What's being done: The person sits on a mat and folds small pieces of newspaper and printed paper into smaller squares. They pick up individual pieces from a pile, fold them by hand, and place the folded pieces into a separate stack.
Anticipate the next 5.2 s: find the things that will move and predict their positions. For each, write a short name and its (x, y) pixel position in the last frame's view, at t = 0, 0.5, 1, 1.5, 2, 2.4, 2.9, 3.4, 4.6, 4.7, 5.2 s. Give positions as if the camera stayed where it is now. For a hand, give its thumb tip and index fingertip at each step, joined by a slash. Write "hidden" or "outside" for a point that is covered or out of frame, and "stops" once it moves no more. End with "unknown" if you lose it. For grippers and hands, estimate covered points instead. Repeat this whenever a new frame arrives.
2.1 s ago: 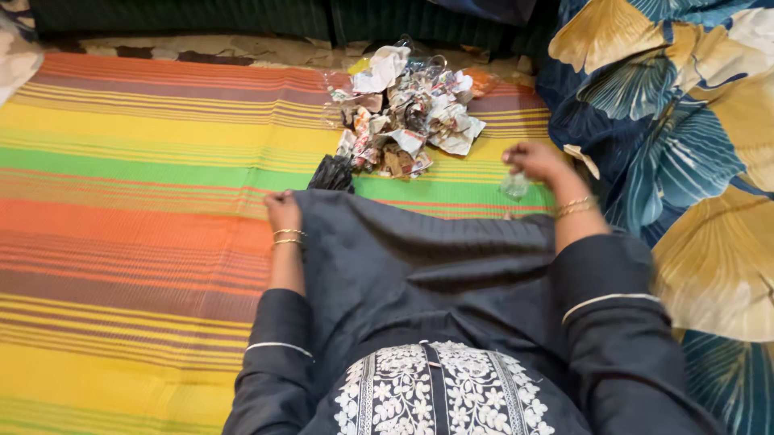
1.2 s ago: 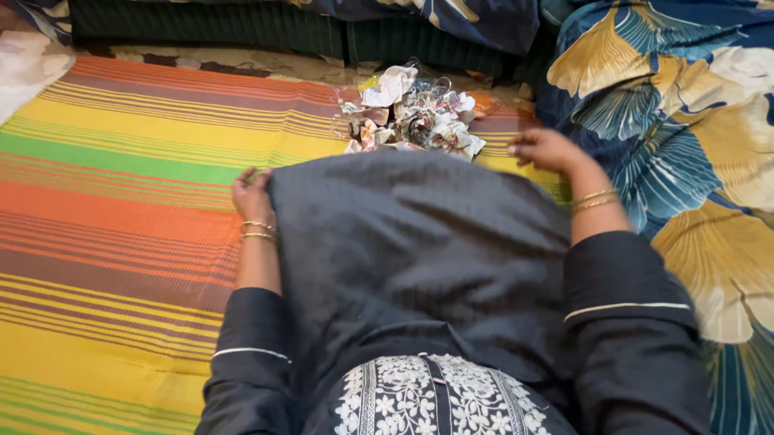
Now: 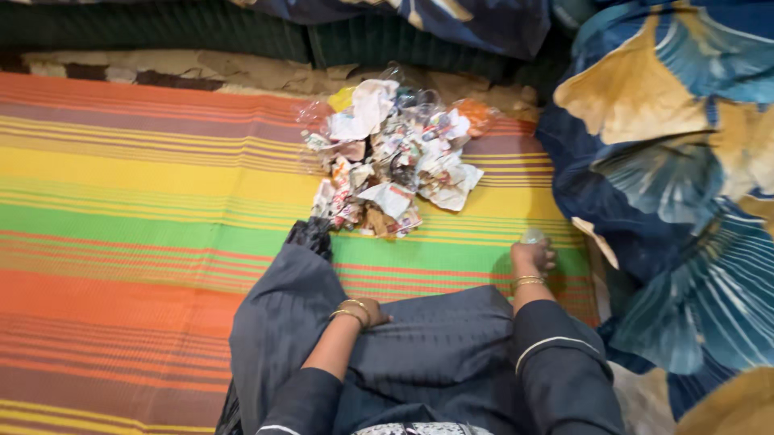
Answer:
small clear crumpled plastic piece: (532, 238) (453, 224) (419, 218) (428, 225) stops
white newspaper piece: (387, 198) (387, 198) (387, 198) (387, 198) (374, 204) (401, 235) (403, 238) (480, 224) (488, 243) stops
left hand: (390, 319)/(374, 315) (398, 269)/(389, 255) (364, 235)/(361, 222) (366, 237)/(362, 225) (366, 241)/(356, 227) (385, 243)/(374, 225) (381, 240)/(381, 232) (347, 223)/(350, 226) (377, 239)/(377, 228) (377, 240)/(377, 228) (382, 241)/(377, 221)
right hand: (515, 246)/(550, 237) (446, 241)/(468, 214) (412, 241)/(423, 213) (392, 246)/(398, 218) (393, 237)/(396, 211) (446, 239)/(441, 232) (417, 248)/(418, 235) (483, 230)/(486, 221) (497, 242)/(507, 240) (491, 239)/(502, 238) (484, 239)/(490, 238)

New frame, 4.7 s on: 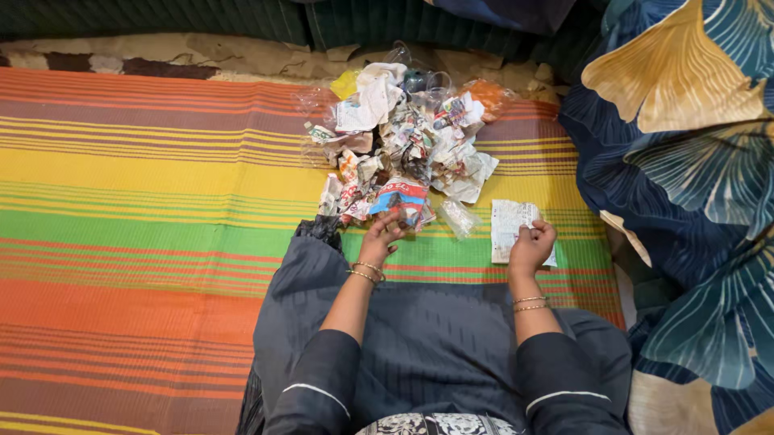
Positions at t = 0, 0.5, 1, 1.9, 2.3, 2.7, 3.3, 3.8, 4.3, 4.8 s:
red and blue printed paper piece: (400, 201) (400, 201) (401, 203) (458, 199) (458, 233) (439, 255) (426, 244) (420, 239) (430, 254) (429, 254)
left hand: (400, 230)/(398, 216) (405, 232)/(398, 209) (416, 238)/(412, 215) (409, 229)/(419, 223) (424, 249)/(424, 252) (413, 230)/(423, 237) (402, 236)/(392, 233) (424, 246)/(420, 241) (431, 248)/(427, 243) (428, 248)/(424, 246)
right hand: (522, 226)/(534, 224) (514, 225)/(520, 225) (509, 226)/(515, 225) (506, 211)/(475, 221) (475, 228)/(470, 220) (464, 248)/(450, 233) (450, 234)/(447, 230) (444, 237)/(439, 230) (437, 241)/(433, 237) (435, 242)/(430, 237)

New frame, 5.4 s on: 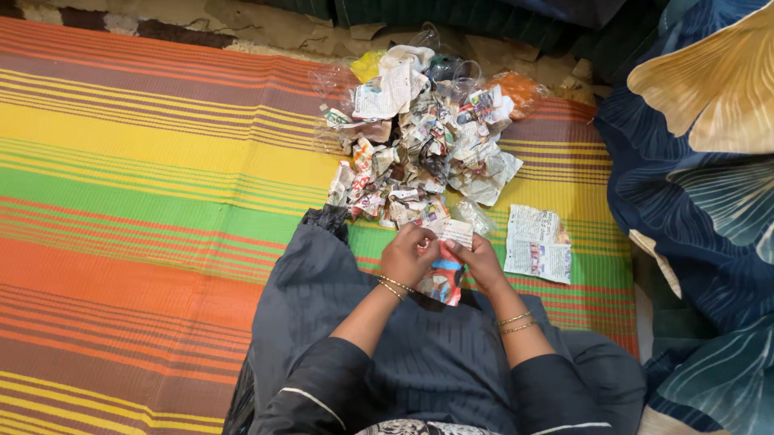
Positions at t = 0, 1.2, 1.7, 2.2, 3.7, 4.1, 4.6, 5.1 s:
red and blue printed paper piece: (445, 261) (449, 283) (446, 288) (450, 288) (456, 301) (450, 290) (448, 277) (448, 258)
left hand: (437, 242)/(432, 241) (442, 266)/(445, 258) (440, 270)/(450, 261) (439, 263)/(446, 257) (443, 272)/(449, 267) (440, 266)/(444, 259) (442, 257)/(448, 250) (448, 251)/(444, 244)
right hand: (450, 243)/(445, 236) (452, 257)/(445, 252) (451, 263)/(444, 259) (453, 259)/(445, 257) (456, 270)/(446, 267) (452, 262)/(444, 260) (454, 252)/(447, 247) (454, 243)/(448, 239)

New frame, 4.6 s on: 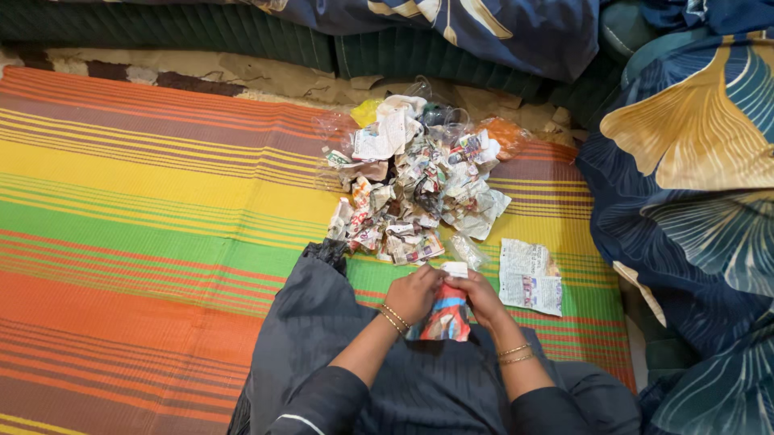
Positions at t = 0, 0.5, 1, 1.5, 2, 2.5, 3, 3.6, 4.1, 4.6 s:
red and blue printed paper piece: (445, 306) (445, 287) (451, 272) (451, 258) (454, 272) (454, 257) (458, 259) (453, 278) (448, 300) (449, 309)
left hand: (439, 286)/(444, 278) (444, 280)/(440, 273) (445, 279)/(442, 276) (443, 278)/(441, 274) (439, 278)/(437, 280) (432, 279)/(434, 282) (425, 271)/(429, 277) (440, 274)/(440, 264) (435, 281)/(442, 275) (440, 287)/(440, 282)
right hand: (450, 281)/(443, 276) (450, 272)/(444, 268) (452, 270)/(447, 269) (451, 270)/(451, 268) (447, 275)/(458, 277) (444, 276)/(453, 276) (454, 274)/(452, 271) (455, 268)/(450, 259) (450, 278)/(444, 268) (448, 283)/(441, 276)

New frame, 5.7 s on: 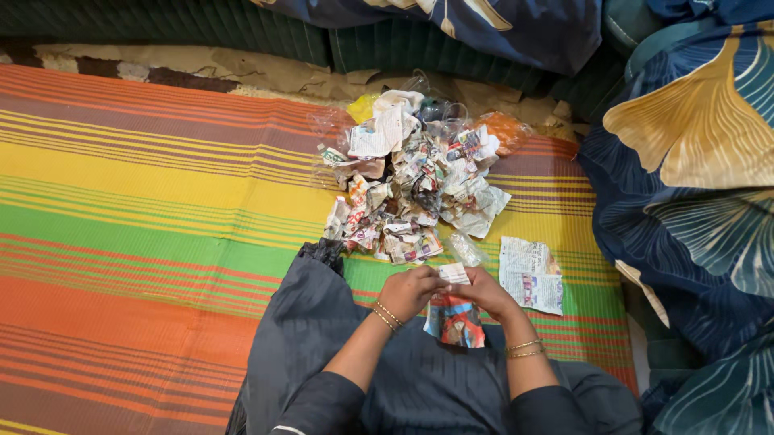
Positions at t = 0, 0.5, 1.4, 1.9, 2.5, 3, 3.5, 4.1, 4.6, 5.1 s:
red and blue printed paper piece: (455, 309) (454, 309) (454, 312) (454, 313) (441, 306) (520, 261) (559, 292) (501, 307) (448, 279) (439, 274)
left hand: (440, 291)/(446, 285) (436, 291)/(444, 283) (442, 297)/(441, 293) (437, 297)/(440, 290) (428, 291)/(431, 284) outside outside (446, 307)/(428, 267) (419, 271)/(421, 263) (409, 265)/(410, 261)
right hand: (448, 289)/(442, 283) (448, 288)/(442, 281) (447, 298)/(440, 292) (448, 297)/(442, 291) (444, 291)/(453, 289) (539, 261)/(539, 253) (571, 261)/(571, 260) (523, 293)/(513, 282) (480, 273)/(475, 267) (472, 268)/(465, 262)

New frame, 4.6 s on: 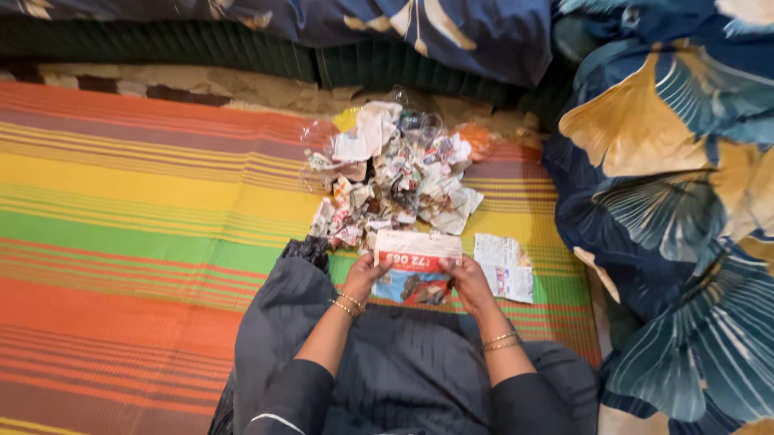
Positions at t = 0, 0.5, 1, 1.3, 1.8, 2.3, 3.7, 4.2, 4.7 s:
red and blue printed paper piece: (415, 266) (406, 261) (459, 239) (511, 246) (498, 261) (494, 262) (486, 270) stops
left hand: (390, 262)/(393, 255) (381, 256)/(382, 254) (365, 250)/(362, 247) (377, 250)/(375, 247) (379, 253)/(381, 252) (381, 257)/(386, 257) (361, 262)/(376, 270) (363, 257)/(379, 265) (373, 260)/(377, 260)
right hand: (444, 260)/(440, 256) (437, 256)/(432, 252) (488, 250)/(488, 248) (518, 269)/(518, 271) (508, 282)/(509, 283) (512, 263)/(525, 260) (481, 229)/(500, 218) (506, 344)/(488, 317) (477, 263)/(472, 252)

